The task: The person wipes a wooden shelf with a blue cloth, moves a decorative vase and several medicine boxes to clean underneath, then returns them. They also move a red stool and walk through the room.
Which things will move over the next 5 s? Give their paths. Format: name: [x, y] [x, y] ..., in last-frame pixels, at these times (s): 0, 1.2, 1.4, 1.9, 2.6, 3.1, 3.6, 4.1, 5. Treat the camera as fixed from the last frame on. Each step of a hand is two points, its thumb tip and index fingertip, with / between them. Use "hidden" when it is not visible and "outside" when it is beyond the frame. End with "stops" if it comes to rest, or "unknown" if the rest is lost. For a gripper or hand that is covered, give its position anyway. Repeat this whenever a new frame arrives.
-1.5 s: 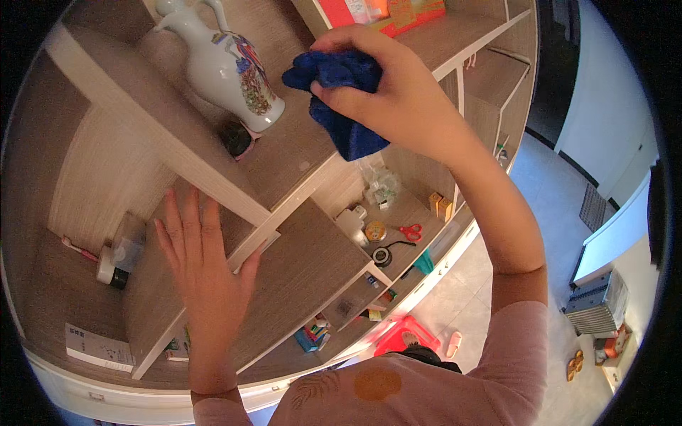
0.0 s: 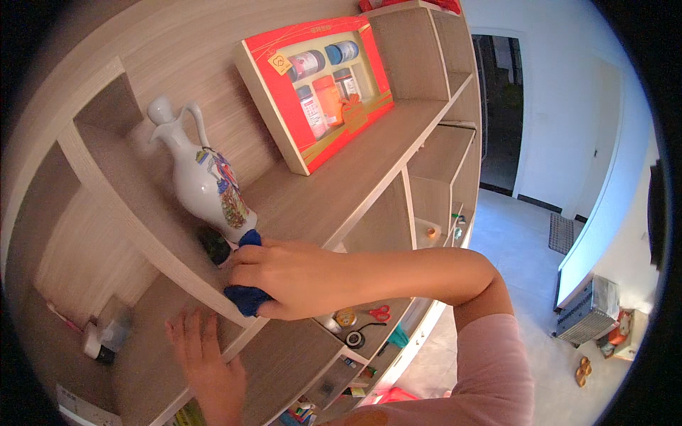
blue cloth: [247, 281] [248, 279] [301, 218] [260, 251] [397, 125] [352, 155] [269, 239] [269, 254] [269, 254]
white painted porcelain vase with handle: [207, 183] [207, 183] [207, 183] [207, 183] [207, 183] [207, 183] [207, 183] [213, 172] [239, 140]
left hand: [224, 353]/[212, 317] [227, 342]/[223, 313] [223, 346]/[220, 319] [225, 342]/[218, 317] [227, 339]/[223, 317] [222, 343]/[218, 322] [227, 340]/[222, 317] [231, 339]/[225, 314] [240, 342]/[228, 317]
right hand: [265, 308]/[244, 284] [263, 291]/[249, 276] [311, 231]/[297, 218] [281, 261]/[258, 248] [391, 127]/[395, 118] [359, 164]/[346, 151] [284, 253]/[264, 242] [189, 142]/[210, 120] [206, 101]/[222, 100]

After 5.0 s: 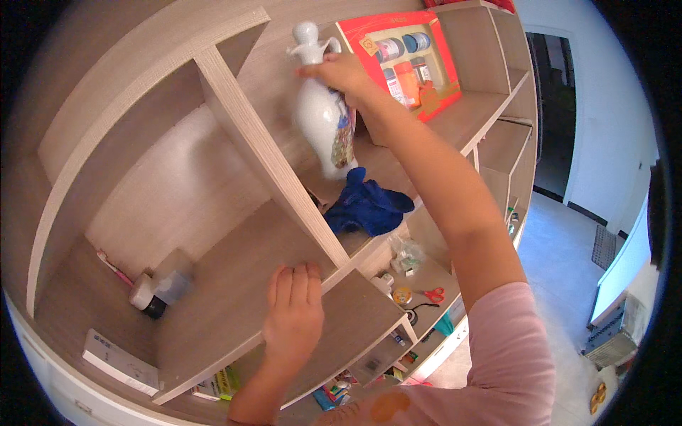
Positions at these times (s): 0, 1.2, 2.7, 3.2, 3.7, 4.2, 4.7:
white painted porcelain vase with handle: [326, 114] [416, 125] [81, 27] [72, 57] [71, 63] [80, 60] [83, 57]
left hand: [317, 294]/[312, 266] [459, 224]/[369, 151] [49, 117]/[87, 96] [39, 123]/[75, 109] [44, 121]/[76, 104] [58, 106]/[90, 92] [65, 93]/[94, 81]
right hand: [300, 75]/[314, 76] [358, 21]/[357, 39] unknown

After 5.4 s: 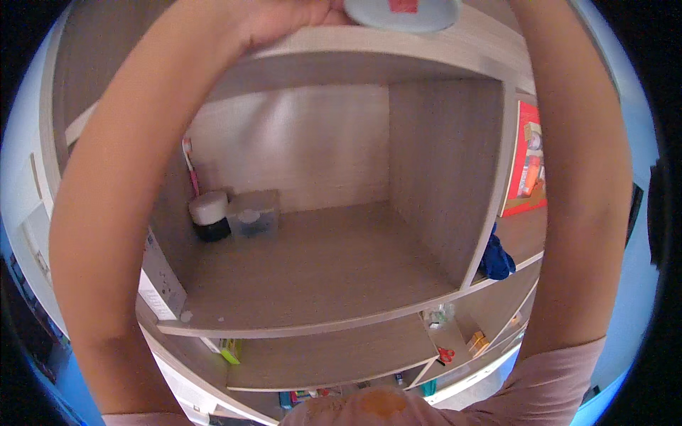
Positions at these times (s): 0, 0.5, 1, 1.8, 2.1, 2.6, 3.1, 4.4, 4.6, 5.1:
white painted porcelain vase with handle: [402, 11] [495, 58] [596, 165] [464, 250] [449, 238] [449, 229] [543, 294] [566, 185] [563, 187] [558, 185]
left hand: outside outside [594, 285]/[566, 193] [434, 322]/[450, 271] [427, 299]/[438, 253] [428, 294]/[436, 246] [515, 359]/[518, 294] [463, 259]/[440, 212] [461, 261]/[433, 218] [456, 264]/[428, 224]

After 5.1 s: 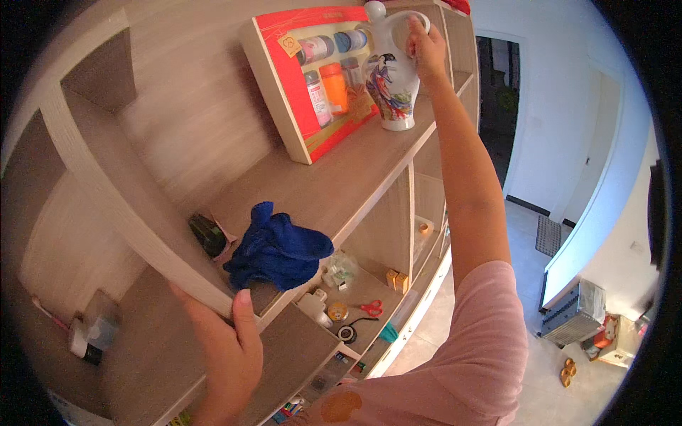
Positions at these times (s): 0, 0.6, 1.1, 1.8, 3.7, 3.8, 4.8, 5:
white painted porcelain vase with handle: [391, 79] [385, 75] [398, 71] [405, 65] hidden hidden [386, 142] [386, 142]
green-black utility knives with pink pad: [210, 235] [210, 235] [210, 235] [210, 235] [209, 181] [220, 186] [281, 352] [288, 360]
left hand: [235, 298]/[180, 271] [234, 297]/[176, 265] [230, 300]/[175, 269] [223, 329]/[173, 305] [244, 297]/[187, 259] [247, 295]/[189, 256] [254, 300]/[178, 252] [255, 312]/[173, 261]
right hand: [412, 22]/[411, 32] [385, 106]/[414, 83] [395, 101]/[423, 81] [406, 88]/[422, 75] [202, 189]/[203, 173] [223, 183]/[222, 160] [294, 358]/[285, 347] [313, 253]/[305, 230]

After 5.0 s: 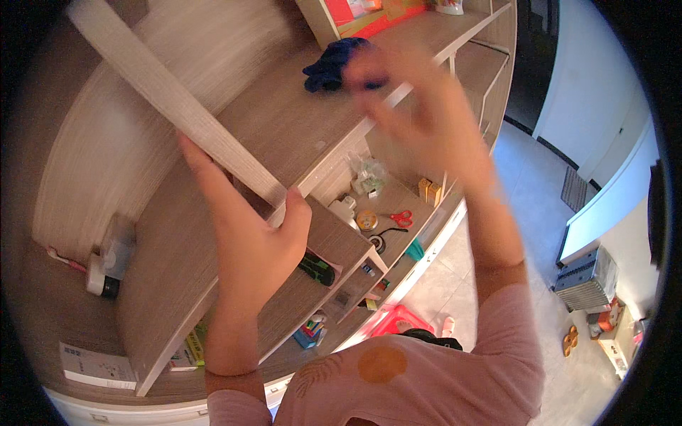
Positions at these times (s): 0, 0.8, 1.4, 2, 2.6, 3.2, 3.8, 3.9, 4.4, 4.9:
blue cloth: [339, 66] [266, 127] [263, 124] [257, 97] [283, 71] [292, 130] [264, 121] [299, 102] [320, 123] [374, 69]
left hand: [287, 191]/[189, 130] [307, 203]/[194, 140] [325, 205]/[198, 140] [333, 207]/[190, 143] [329, 224]/[192, 136] [314, 208]/[197, 130] [295, 184]/[195, 128] [286, 196]/[202, 137] [209, 288]/[197, 242] [204, 286]/[198, 240]
right hand: [363, 118]/[353, 91] [253, 132]/[238, 122] [240, 133]/[231, 126] [234, 105]/[230, 100] [252, 73]/[252, 69] [301, 126]/[282, 117] [274, 129]/[272, 114] [319, 114]/[314, 101] [340, 125]/[329, 105] [368, 75]/[370, 64]

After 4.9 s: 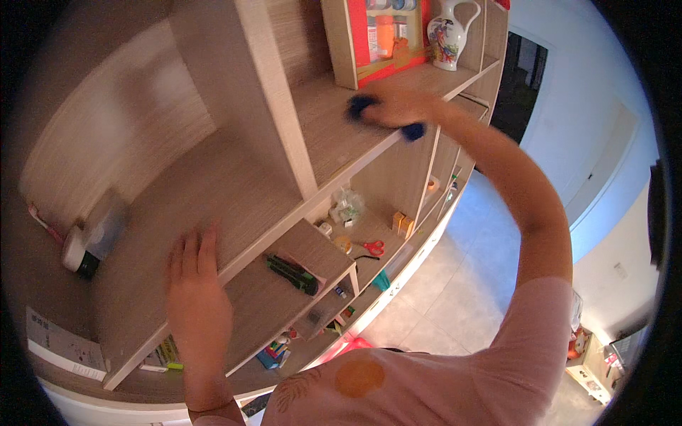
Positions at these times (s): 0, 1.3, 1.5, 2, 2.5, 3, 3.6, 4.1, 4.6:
blue cloth: [373, 111] [283, 100] [278, 93] [343, 97] [418, 83] [426, 84] stops
green-black utility knives with pink pad: [294, 274] [294, 274] [294, 274] [294, 274] [294, 274] [281, 268] [286, 264] [340, 280] [307, 99]
left hand: [204, 277]/[207, 230] [204, 277]/[208, 238] [196, 283]/[202, 241] [197, 291]/[202, 238] [201, 276]/[208, 234] [196, 277]/[206, 232] [199, 279]/[207, 233] [202, 281]/[208, 230] [200, 287]/[202, 233]
right hand: [367, 114]/[368, 106] [284, 108]/[285, 100] [282, 103]/[282, 97] [350, 107]/[349, 97] [423, 108]/[420, 96] [291, 288]/[287, 252] [293, 276]/[296, 252] [358, 292]/[361, 266] [311, 114]/[329, 100]

